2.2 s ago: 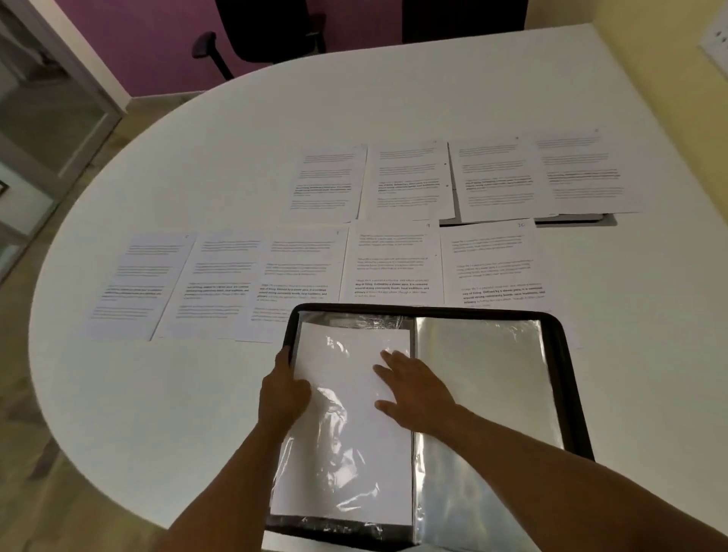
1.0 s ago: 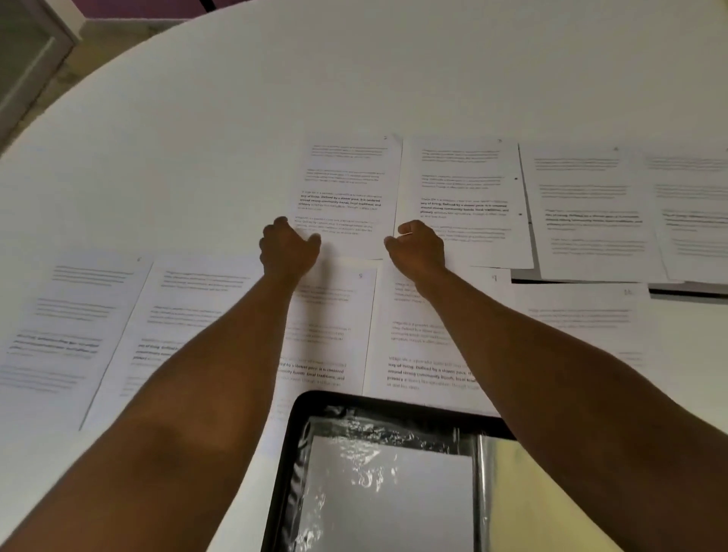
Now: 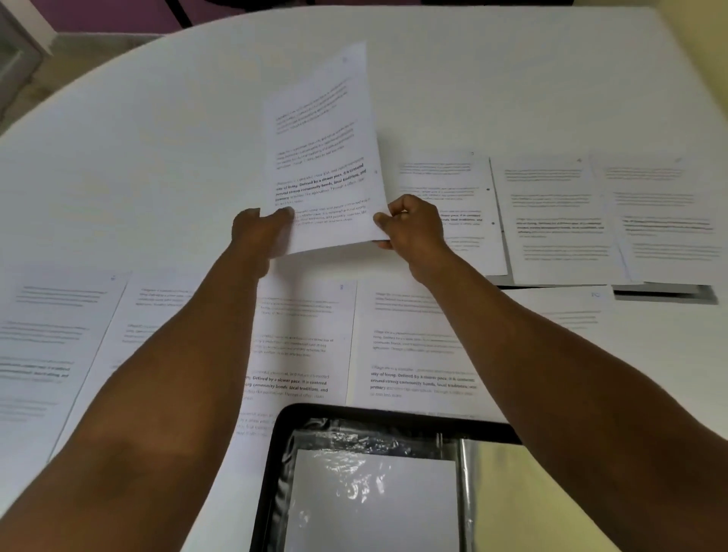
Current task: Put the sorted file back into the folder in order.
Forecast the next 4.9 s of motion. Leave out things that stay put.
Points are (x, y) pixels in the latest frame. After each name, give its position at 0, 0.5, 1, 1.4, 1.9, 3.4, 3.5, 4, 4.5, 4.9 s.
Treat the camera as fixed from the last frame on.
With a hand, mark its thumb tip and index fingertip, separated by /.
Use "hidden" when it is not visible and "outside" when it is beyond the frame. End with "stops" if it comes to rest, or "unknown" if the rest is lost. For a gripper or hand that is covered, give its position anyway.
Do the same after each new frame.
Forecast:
printed sheet numbered 2: (324, 157) (462, 284) (649, 510) outside outside (690, 343) (685, 342) (668, 330) (669, 314) (605, 335)
clear plastic sleeve: (535, 506) (535, 506) (535, 506) (535, 506) (490, 543) outside outside outside outside outside
left hand: (295, 209)/(282, 215) (385, 339)/(383, 321) (518, 536)/(524, 518) (529, 513)/(514, 481) (514, 466)/(509, 440) (573, 509)/(559, 501) (583, 515)/(574, 511) (591, 542)/(633, 510) (578, 511)/(582, 482) (585, 505)/(603, 490)
right hand: (377, 216)/(387, 216) (551, 350)/(559, 347) (723, 533)/(696, 511) outside outside outside outside (691, 373)/(703, 366) (686, 366)/(697, 357) (637, 376)/(640, 363)

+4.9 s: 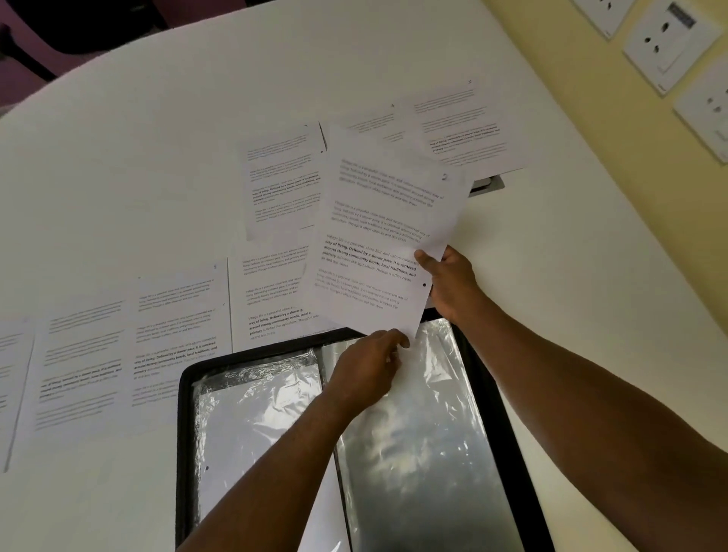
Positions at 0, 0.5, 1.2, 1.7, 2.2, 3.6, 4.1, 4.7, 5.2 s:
printed sheet numbered 2: (382, 233) (379, 262) (378, 266) (372, 271) (365, 300) (391, 354) (405, 402) (418, 451) (411, 473)
left hand: (396, 357)/(407, 342) (399, 359)/(405, 330) (343, 347)/(352, 344) (342, 346)/(351, 345) (355, 352)/(364, 348) (372, 345)/(380, 334) (373, 349)/(387, 332) (372, 341)/(380, 327) (397, 392)/(374, 366)
right hand: (416, 256)/(417, 246) (413, 265)/(412, 257) (409, 256)/(410, 245) (405, 261)/(401, 253) (402, 295)/(394, 282) (403, 307)/(403, 301) (400, 305)/(400, 302) (405, 318)/(409, 311) (407, 377)/(408, 381)

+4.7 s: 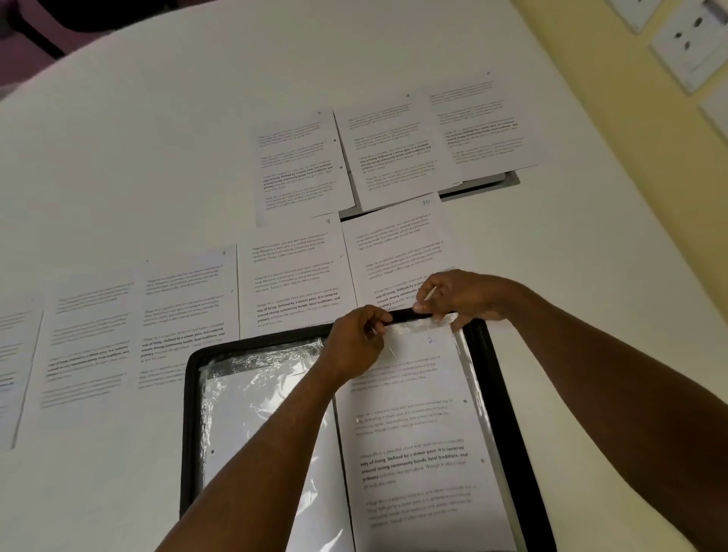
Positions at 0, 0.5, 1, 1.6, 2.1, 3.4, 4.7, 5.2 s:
printed sheet numbered 2: (424, 444) (416, 466) (295, 486) (296, 460) (298, 439) (298, 439) hidden hidden
printed sheet numbered 3: (300, 167) (300, 167) (300, 167) (300, 167) (300, 167) (304, 152) (498, 274) (481, 279)
clear plastic sleeve: (424, 438) (417, 478) (275, 530) (268, 480) (262, 427) stops
left hand: (381, 333)/(390, 319) (407, 385)/(384, 358) (234, 448)/(255, 426) (213, 451)/(222, 428) (262, 260)/(249, 247) (251, 202)/(247, 192) (353, 357)/(351, 327) (365, 332)/(365, 329)
right hand: (415, 312)/(419, 305) (417, 370)/(417, 374) (256, 396)/(254, 405) (303, 452)/(300, 413) (330, 245)/(341, 233) (354, 219)/(361, 205) (555, 278)/(554, 273) (538, 278)/(535, 274)

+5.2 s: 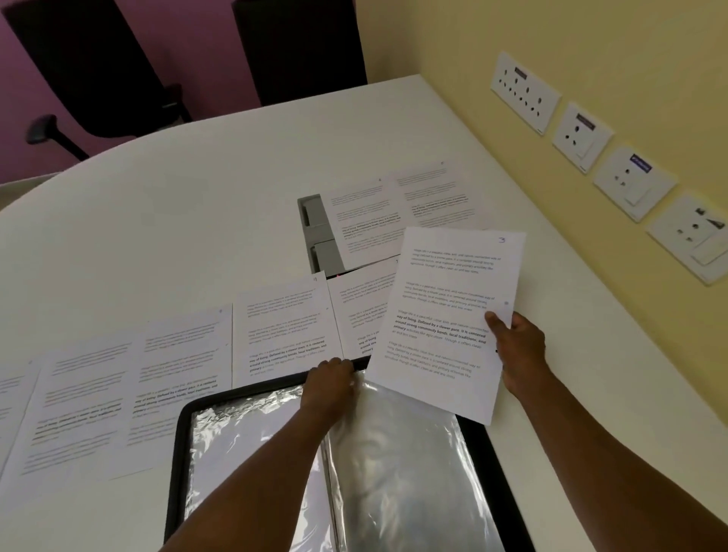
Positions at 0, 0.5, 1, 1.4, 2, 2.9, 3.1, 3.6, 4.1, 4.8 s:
printed sheet numbered 3: (447, 319) (443, 312) (457, 280) (409, 254) (367, 275) (370, 299) (364, 302) (361, 299) (356, 311) (365, 329)
clear plastic sleeve: (407, 472) (412, 476) (409, 471) (411, 471) (409, 474) (413, 478) (414, 481) (413, 482) stops
left hand: (350, 375)/(350, 373) (348, 410)/(350, 401) (365, 376)/(365, 375) (365, 384)/(376, 384) (394, 381)/(410, 363) (361, 381)/(367, 381) (363, 370)/(367, 368) (360, 376)/(356, 373) (350, 372)/(352, 375) (353, 375)/(354, 377)
right hand: (490, 313)/(488, 311) (482, 306)/(481, 304) (495, 281)/(494, 281) (442, 264)/(441, 261) (399, 284)/(397, 280) (404, 290)/(401, 284) (394, 289)/(392, 281) (393, 284)/(390, 279) (387, 297)/(381, 294) (394, 322)/(388, 318)

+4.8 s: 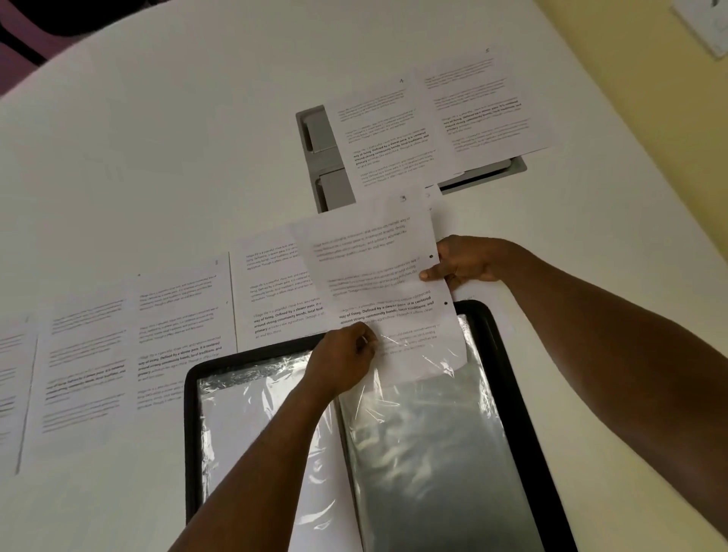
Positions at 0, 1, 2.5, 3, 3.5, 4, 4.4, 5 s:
printed sheet numbered 3: (384, 290) (385, 282) (403, 360) (419, 412) (431, 450) (434, 460) (436, 488) (391, 525)
clear plastic sleeve: (432, 442) (430, 449) (430, 449) (428, 443) (434, 450) (437, 456) (438, 483) (399, 515)
left hand: (371, 343)/(372, 345) (360, 346)/(366, 343) (364, 341)/(367, 342) (364, 341)/(369, 341) (365, 336)/(369, 337) (367, 344)/(368, 322) (415, 393)/(395, 372) (376, 411)/(383, 423)
right hand: (421, 286)/(412, 272) (427, 271)/(428, 269) (424, 303)/(428, 296) (407, 305)/(408, 300) (405, 307)/(417, 313) (445, 349)/(455, 336) (423, 350)/(424, 341) (392, 338)/(406, 345)

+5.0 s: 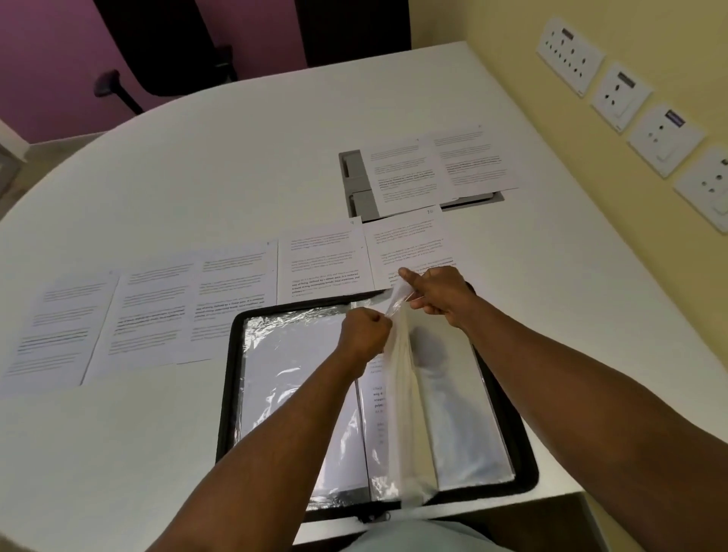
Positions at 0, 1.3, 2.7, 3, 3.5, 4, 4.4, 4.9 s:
printed sheet numbered 3: (392, 398) (344, 387) (299, 404) stops
clear plastic sleeve: (398, 398) (346, 394) (299, 404) stops
left hand: (388, 320)/(392, 332) (314, 317)/(316, 327) (369, 350)/(361, 323) (424, 323)/(415, 332) (423, 309)/(400, 283) (399, 303)/(398, 291) (389, 284)/(387, 278) (388, 193)/(374, 190)
right hand: (403, 268)/(411, 281) (355, 339)/(364, 319) (460, 334)/(463, 316) (418, 337)/(420, 344) (426, 335)/(441, 296) (457, 292)/(465, 266) (421, 289)/(423, 279) (436, 193)/(452, 186)

